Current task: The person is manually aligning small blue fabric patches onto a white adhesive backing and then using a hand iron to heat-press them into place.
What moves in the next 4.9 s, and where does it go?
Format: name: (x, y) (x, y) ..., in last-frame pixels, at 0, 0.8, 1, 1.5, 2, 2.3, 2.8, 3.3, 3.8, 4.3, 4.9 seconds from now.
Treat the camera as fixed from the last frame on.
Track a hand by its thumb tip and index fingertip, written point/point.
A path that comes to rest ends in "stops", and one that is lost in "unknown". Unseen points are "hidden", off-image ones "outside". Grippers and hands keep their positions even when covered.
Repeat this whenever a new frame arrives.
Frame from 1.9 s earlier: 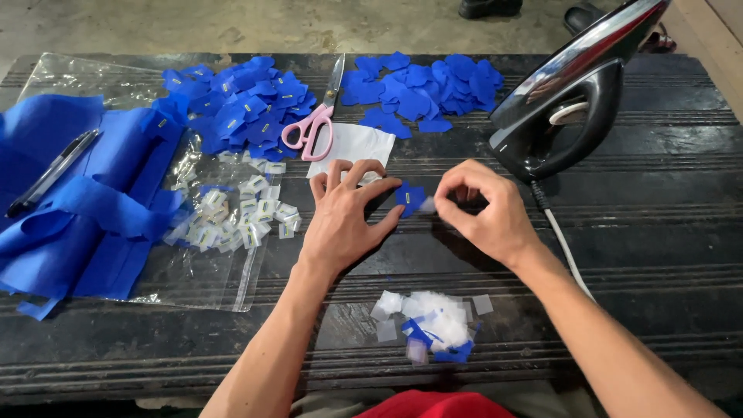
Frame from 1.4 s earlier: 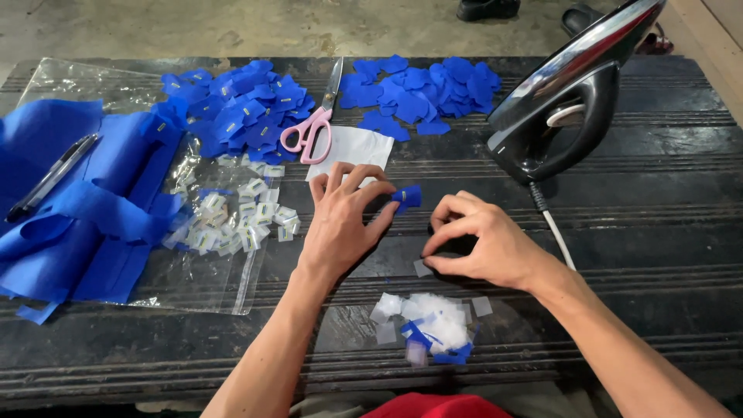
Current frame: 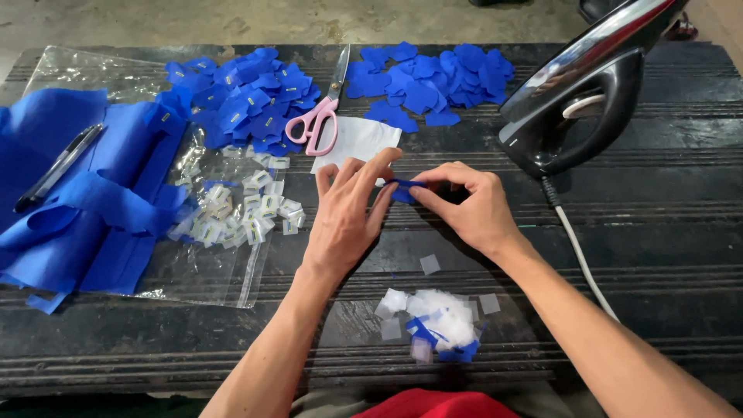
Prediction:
left hand: (395, 186)/(397, 146) (396, 190)/(402, 158) (397, 187)/(400, 156) (395, 189)/(405, 162) (396, 187)/(402, 158) (396, 186)/(402, 157) (398, 187)/(402, 156) (393, 183)/(392, 153) (397, 188)/(393, 149) (392, 181)/(393, 176) (250, 98)/(247, 94)

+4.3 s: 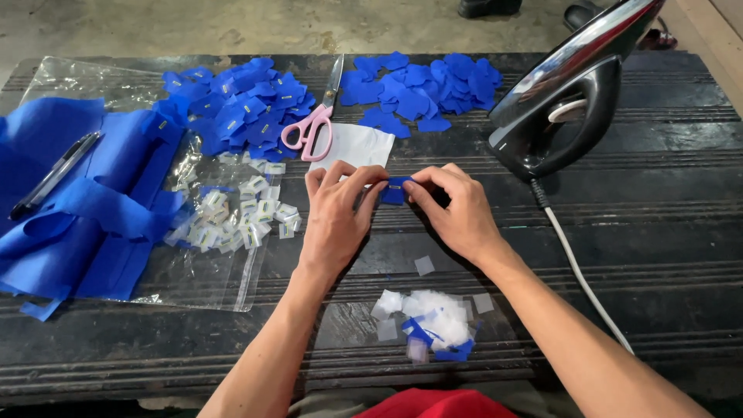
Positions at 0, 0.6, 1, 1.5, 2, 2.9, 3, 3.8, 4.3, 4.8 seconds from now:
small blue fabric patch: (395, 127) (395, 127) (395, 127) (394, 130) (407, 180) (399, 191) (398, 192) (402, 193) stops
small translucent transfer label: hidden hidden hidden hidden hidden hidden hidden (283, 214) (355, 187) (412, 193)
left hand: (387, 184)/(387, 179) (248, 104)/(245, 101) (286, 121)/(288, 122) (382, 176)/(376, 172) (375, 174)/(373, 168) (378, 194)/(395, 199) (377, 195)/(394, 199) (299, 219)/(276, 208) (363, 193)/(355, 174) (414, 199)/(413, 188)
right hand: (405, 183)/(406, 191) (410, 181)/(410, 192) (409, 182)/(409, 190) (399, 169)/(396, 139) (427, 175)/(409, 165) (411, 195)/(413, 185) (411, 196)/(412, 184) (418, 186)/(413, 180) (417, 182)/(413, 175) (418, 187)/(421, 189)

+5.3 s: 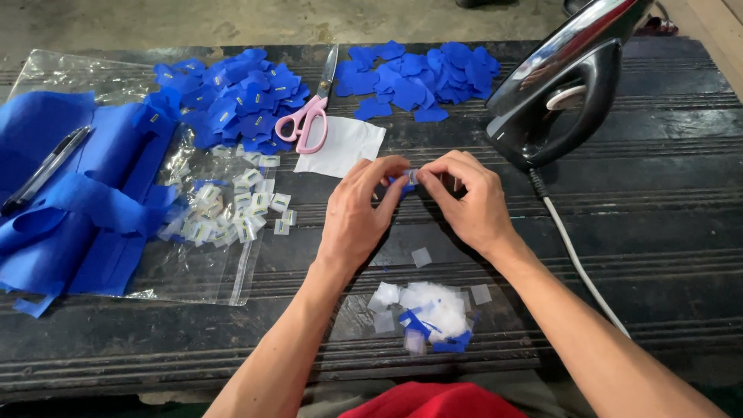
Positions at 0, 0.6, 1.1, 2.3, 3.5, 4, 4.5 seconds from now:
left hand: (404, 181)/(408, 165) (398, 180)/(388, 156) (389, 178)/(389, 164) (395, 192)/(393, 173) stops
right hand: (419, 171)/(419, 179) (405, 189)/(407, 175) (410, 182)/(408, 174) (402, 189)/(400, 161) stops

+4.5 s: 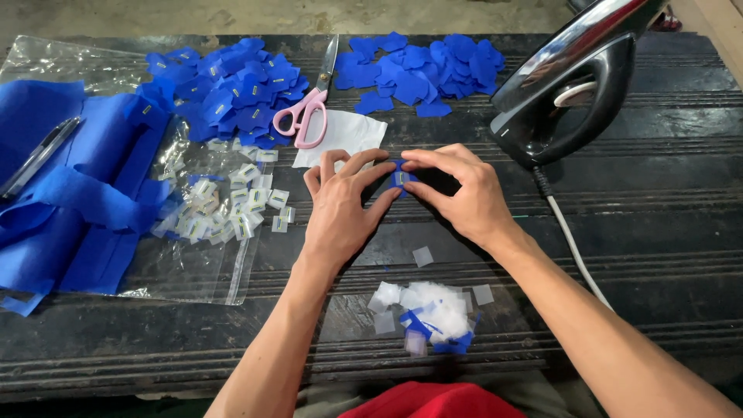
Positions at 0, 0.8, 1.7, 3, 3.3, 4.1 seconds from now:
white pressing sheet: (342, 138) (342, 138) (342, 138) (342, 140) (344, 139) (370, 154)
left hand: (395, 191)/(394, 169) (395, 192)/(395, 170) (389, 188)/(387, 169) (331, 176)/(342, 158) (340, 169)/(350, 161) (382, 179)/(397, 173)
right hand: (406, 186)/(403, 154) (405, 186)/(403, 154) (409, 187)/(406, 154) (412, 184)/(411, 154) (419, 165)/(408, 157) (422, 170)/(403, 145)

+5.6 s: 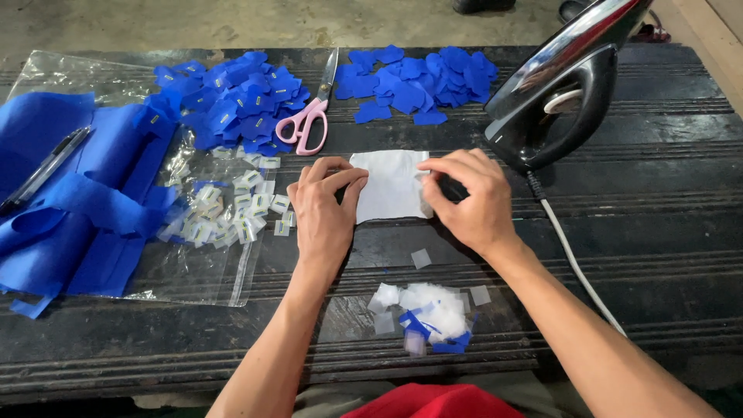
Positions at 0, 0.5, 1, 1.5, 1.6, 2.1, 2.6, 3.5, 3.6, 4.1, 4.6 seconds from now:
black and chrome iron: (563, 88) (563, 88) (563, 88) (563, 88) (563, 88) (520, 76) (504, 176) (499, 187) stops
left hand: (364, 181)/(367, 178) (363, 177)/(365, 172) (401, 202)/(390, 175) (402, 201)/(390, 176) (401, 200)/(390, 175) (400, 203)/(386, 173) stops
right hand: (425, 175)/(419, 168) (418, 190)/(416, 175) (418, 191)/(419, 177) (552, 129)/(583, 142) (560, 119)/(599, 131) (546, 71)/(565, 69) (471, 128)/(509, 142) (463, 165)/(499, 162) (463, 163)/(499, 159) (460, 173)/(496, 166) (462, 167)/(498, 163)

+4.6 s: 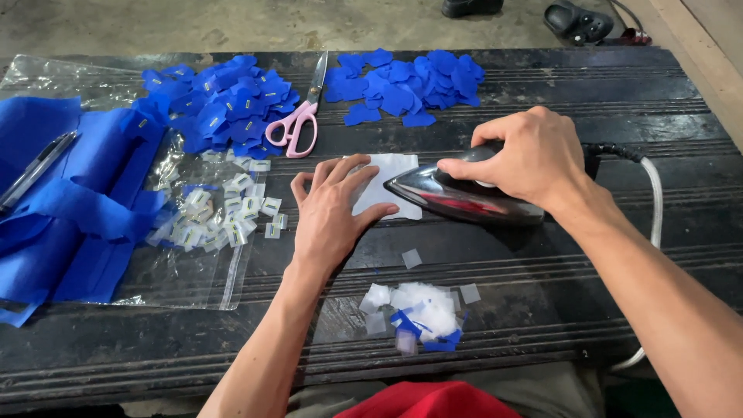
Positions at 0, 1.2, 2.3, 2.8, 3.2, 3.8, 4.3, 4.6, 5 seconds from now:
black and chrome iron: (486, 188) (509, 84) (538, 80) stops
white pressing sheet: (383, 187) (386, 187) (384, 185) (382, 180) (382, 177) (382, 173) (381, 171) (382, 170) (367, 155)
left hand: (392, 208)/(377, 171) (397, 207)/(377, 176) (411, 237)/(386, 179) (391, 209)/(382, 192) (388, 198)/(381, 192) (376, 187)/(371, 187) (378, 184)/(369, 190) (377, 184)/(369, 187) (365, 171)/(366, 167)
right hand: (450, 167)/(484, 163) (542, 51)/(550, 76) (585, 69)/(610, 96) (434, 177)/(437, 165) (423, 181)/(423, 171) (421, 181)/(415, 185) (412, 186)/(398, 184) (409, 185)/(394, 181) (406, 190)/(399, 190)

